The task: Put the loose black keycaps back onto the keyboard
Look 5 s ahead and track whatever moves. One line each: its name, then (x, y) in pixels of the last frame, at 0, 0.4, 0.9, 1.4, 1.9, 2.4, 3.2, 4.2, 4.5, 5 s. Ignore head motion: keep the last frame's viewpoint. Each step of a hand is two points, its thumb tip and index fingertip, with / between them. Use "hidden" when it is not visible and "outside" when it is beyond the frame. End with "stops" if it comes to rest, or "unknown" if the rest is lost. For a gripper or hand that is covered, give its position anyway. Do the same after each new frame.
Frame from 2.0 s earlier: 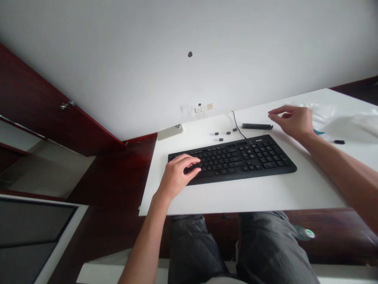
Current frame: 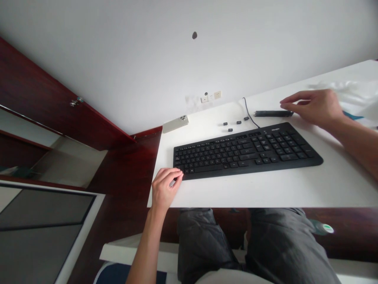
right hand: (283, 106)/(283, 104) (282, 106)/(282, 103) (280, 107)/(280, 105) (280, 107)/(279, 105) (280, 107)/(279, 106) (279, 108)/(278, 107) (276, 106)/(275, 108) (280, 107)/(280, 106) stops

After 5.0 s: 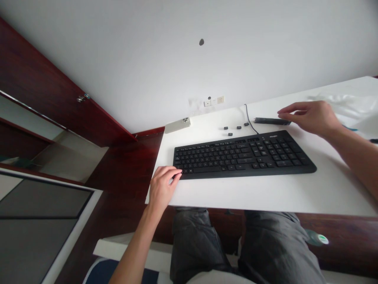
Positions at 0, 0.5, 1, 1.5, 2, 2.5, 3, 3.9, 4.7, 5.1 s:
left hand: (179, 173)/(182, 172) (179, 175)/(182, 175) (179, 174)/(182, 173) (180, 174)/(184, 173) (180, 175)/(184, 174) (180, 175)/(184, 175) (180, 172)/(180, 162) (182, 123)/(183, 130) (181, 120)/(183, 122) (183, 121)/(184, 122)
right hand: (281, 116)/(280, 114) (280, 116)/(280, 114) (280, 116)/(279, 113) (280, 116)/(279, 113) (277, 118)/(277, 115) (276, 118)/(276, 116) (280, 116)/(280, 114) (284, 112)/(286, 112) (249, 108)/(247, 110) (241, 127)/(238, 128)

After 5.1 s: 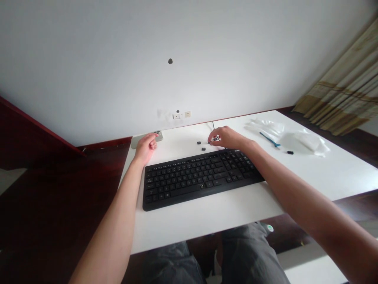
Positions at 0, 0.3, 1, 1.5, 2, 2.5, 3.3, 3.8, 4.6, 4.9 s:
wide black keycap: (290, 152) (290, 152) (290, 152) (290, 152) hidden hidden hidden (195, 140) (195, 142) (189, 144)
left hand: (156, 136)/(157, 137) (157, 136)/(158, 137) (157, 136)/(158, 137) (157, 136)/(158, 137) (180, 156)/(179, 159) (180, 151)/(181, 151) (157, 135)/(164, 135) stops
right hand: (212, 142)/(209, 143) (212, 144)/(208, 144) (213, 144)/(208, 143) (228, 128)/(224, 128) (238, 137)/(233, 135) (263, 131)/(258, 129) unknown

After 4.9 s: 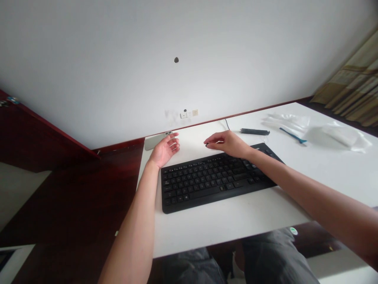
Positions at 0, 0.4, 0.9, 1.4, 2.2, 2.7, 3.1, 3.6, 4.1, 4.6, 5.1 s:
wide black keycap: (206, 144) (205, 147) (201, 149) (202, 154) (205, 161) stops
left hand: (170, 136)/(177, 135) (182, 142)/(182, 140) (202, 150)/(199, 153) (199, 152)/(198, 155) (172, 139)/(175, 138) stops
right hand: (207, 146)/(205, 144) (204, 147)/(205, 147) (201, 151)/(202, 150) (206, 154)/(200, 154) (207, 163)/(205, 165) stops

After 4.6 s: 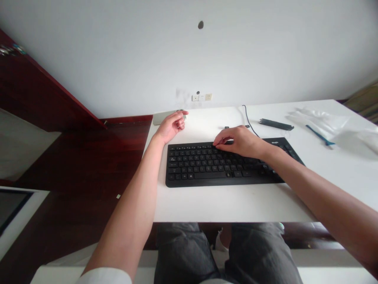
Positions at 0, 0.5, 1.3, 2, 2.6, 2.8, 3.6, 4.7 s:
right hand: (219, 146)/(215, 146) (218, 146)/(215, 147) (220, 146)/(215, 152) (222, 143)/(215, 148) (245, 126)/(241, 128) (238, 133)/(233, 131) (249, 123)/(244, 122) (256, 126)/(243, 117)

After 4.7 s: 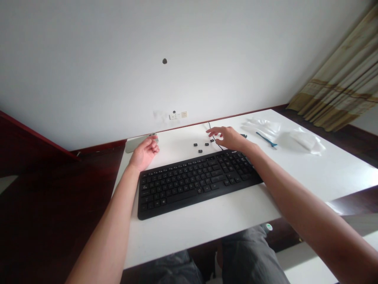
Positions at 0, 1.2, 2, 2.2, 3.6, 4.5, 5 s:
small black keycap: (207, 144) (219, 145) (218, 154) stops
right hand: (219, 141)/(207, 134) (221, 147)/(217, 146) (221, 157)/(217, 157) (221, 157)/(217, 156) stops

